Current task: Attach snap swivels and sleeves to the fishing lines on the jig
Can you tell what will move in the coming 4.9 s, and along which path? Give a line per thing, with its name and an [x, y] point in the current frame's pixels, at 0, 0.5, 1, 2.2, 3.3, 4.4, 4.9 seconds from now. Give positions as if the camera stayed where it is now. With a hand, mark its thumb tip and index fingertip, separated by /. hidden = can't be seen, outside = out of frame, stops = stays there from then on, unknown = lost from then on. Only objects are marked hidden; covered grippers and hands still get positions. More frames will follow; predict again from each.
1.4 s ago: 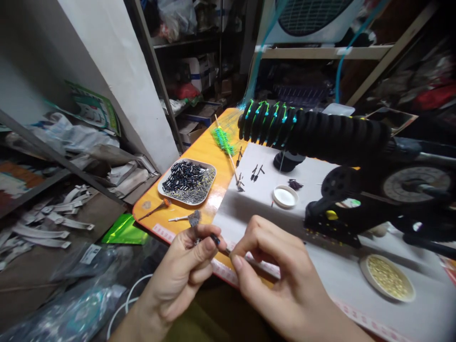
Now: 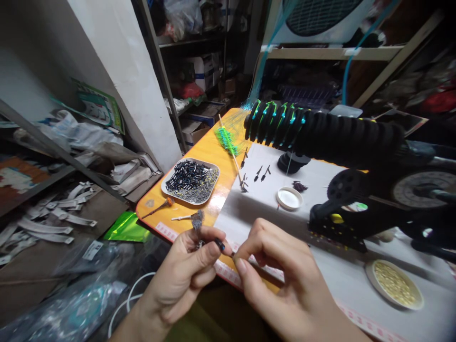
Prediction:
gray bunch of rubber stoppers: [197, 220] [191, 222] [193, 221] [198, 255] [207, 239] [207, 217] [198, 226]
small black sleeve: [220, 245] [216, 243] [220, 244] hidden [242, 272] [243, 242] [240, 243]
left hand: [222, 243]/[219, 236] [219, 241]/[217, 237] [221, 241]/[219, 238] [230, 252]/[239, 250] [239, 265]/[239, 263] [239, 250]/[238, 226] [211, 232]/[214, 246]
right hand: [243, 258]/[246, 278] [243, 258]/[243, 277] [244, 257]/[243, 277] [232, 251]/[224, 257] [234, 286]/[234, 226] [246, 243]/[247, 239] [239, 254]/[231, 248]

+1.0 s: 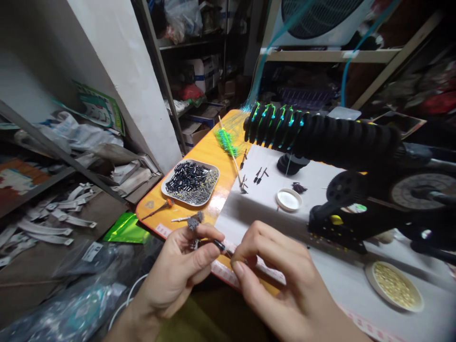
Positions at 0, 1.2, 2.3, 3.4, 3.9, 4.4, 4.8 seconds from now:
gray bunch of rubber stoppers: [193, 222] [198, 257] [207, 241] [207, 219] [198, 228] [197, 222] [198, 234]
small black sleeve: [219, 246] hidden [242, 274] [242, 244] [240, 245] [237, 245] [248, 239]
left hand: [220, 243]/[218, 239] [230, 254]/[238, 252] [238, 267]/[239, 265] [238, 252]/[237, 228] [211, 234]/[214, 247] [228, 240]/[229, 243] [214, 250]/[213, 260]
right hand: [243, 259]/[243, 279] [232, 252]/[224, 259] [234, 288]/[234, 228] [246, 245]/[247, 240] [238, 256]/[231, 249] [241, 248]/[239, 247] [264, 269]/[242, 253]

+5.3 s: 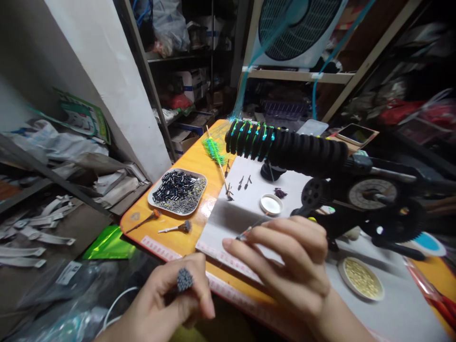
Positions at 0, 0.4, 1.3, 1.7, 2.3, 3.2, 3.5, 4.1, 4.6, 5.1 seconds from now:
gray bunch of rubber stoppers: [185, 279] [190, 268] [207, 238] [210, 249] [186, 240] [173, 253] [132, 259] [171, 235] [152, 274] [137, 232]
left hand: [201, 291]/[209, 326] [204, 272]/[213, 259] [211, 246]/[215, 250] [212, 252]/[216, 258] [196, 245]/[196, 262] [188, 250]/[192, 259] [165, 246]/[159, 254] [208, 257]/[210, 262] [177, 312]/[178, 313] [150, 244]/[165, 234]
right hand: [248, 248]/[230, 245] [236, 258]/[214, 237] [221, 245]/[214, 252] [220, 248]/[214, 255] [220, 259]/[213, 255] [220, 262]/[213, 264] [223, 261]/[216, 261] [226, 264]/[216, 269] [234, 232]/[225, 235] [244, 249]/[232, 241]

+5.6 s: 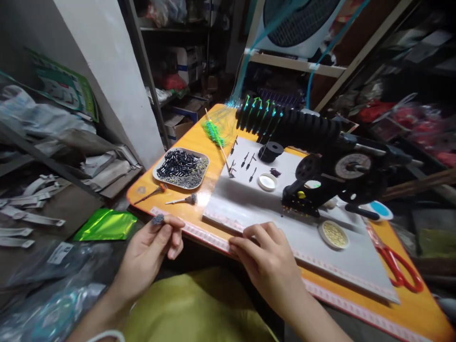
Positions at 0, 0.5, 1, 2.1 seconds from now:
gray bunch of rubber stoppers: [158, 219] [182, 226] [206, 225] [212, 227]
left hand: [175, 225]/[181, 225] [194, 230]/[203, 234] [227, 238]/[225, 240] [235, 240]/[225, 252]
right hand: [235, 240]/[231, 242] [241, 241]/[233, 250] [241, 243]/[253, 241] [231, 248]/[250, 235]

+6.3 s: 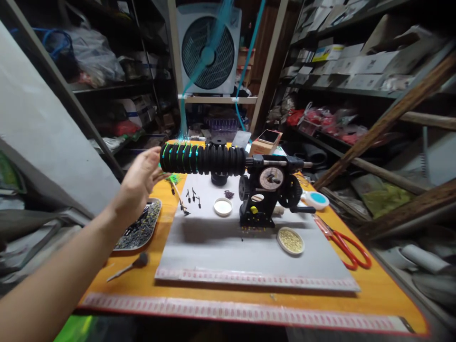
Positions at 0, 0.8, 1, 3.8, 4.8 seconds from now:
black ribbed jig roller: [203, 159] [206, 160] [201, 158] [212, 162] [212, 162]
left hand: [162, 150]/[170, 150] [206, 210]/[206, 203] [211, 218]/[210, 222] [132, 234]/[130, 241] [160, 292]/[161, 295]

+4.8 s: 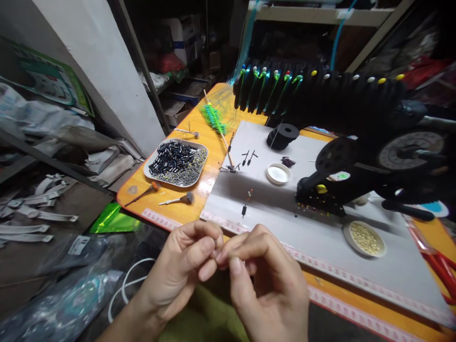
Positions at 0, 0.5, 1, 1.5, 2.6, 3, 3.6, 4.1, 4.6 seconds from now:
small metal snap swivel: [217, 250] [218, 249] [220, 248] [218, 247] [220, 246] [238, 238] [263, 229] stops
small brass fitting: hidden hidden hidden hidden hidden hidden hidden [370, 230] [303, 255]
left hand: [222, 237]/[219, 239] [224, 247]/[223, 233] [225, 249]/[224, 228] [224, 243]/[220, 218] [220, 254]/[229, 221] [227, 273]/[231, 298] [231, 240]/[241, 255] [249, 264]/[269, 275] [268, 270]/[259, 260]
right hand: [230, 260]/[229, 274] [229, 262]/[230, 277] [229, 262]/[231, 274] [228, 260]/[231, 274] [230, 248]/[226, 258] [255, 237]/[242, 232] [360, 228]/[352, 232] [382, 236]/[370, 234] [306, 258]/[318, 258]

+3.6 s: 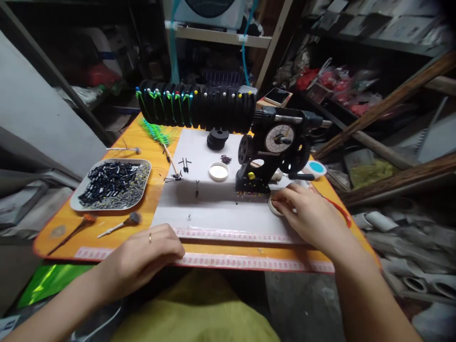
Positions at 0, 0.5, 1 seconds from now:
small brass fitting: hidden [281, 200] [231, 237]
left hand: [172, 248]/[185, 257] [188, 263]/[198, 266] [202, 262]/[196, 256]
right hand: [277, 200]/[275, 204] [287, 202]/[282, 203] [233, 239]/[241, 235]

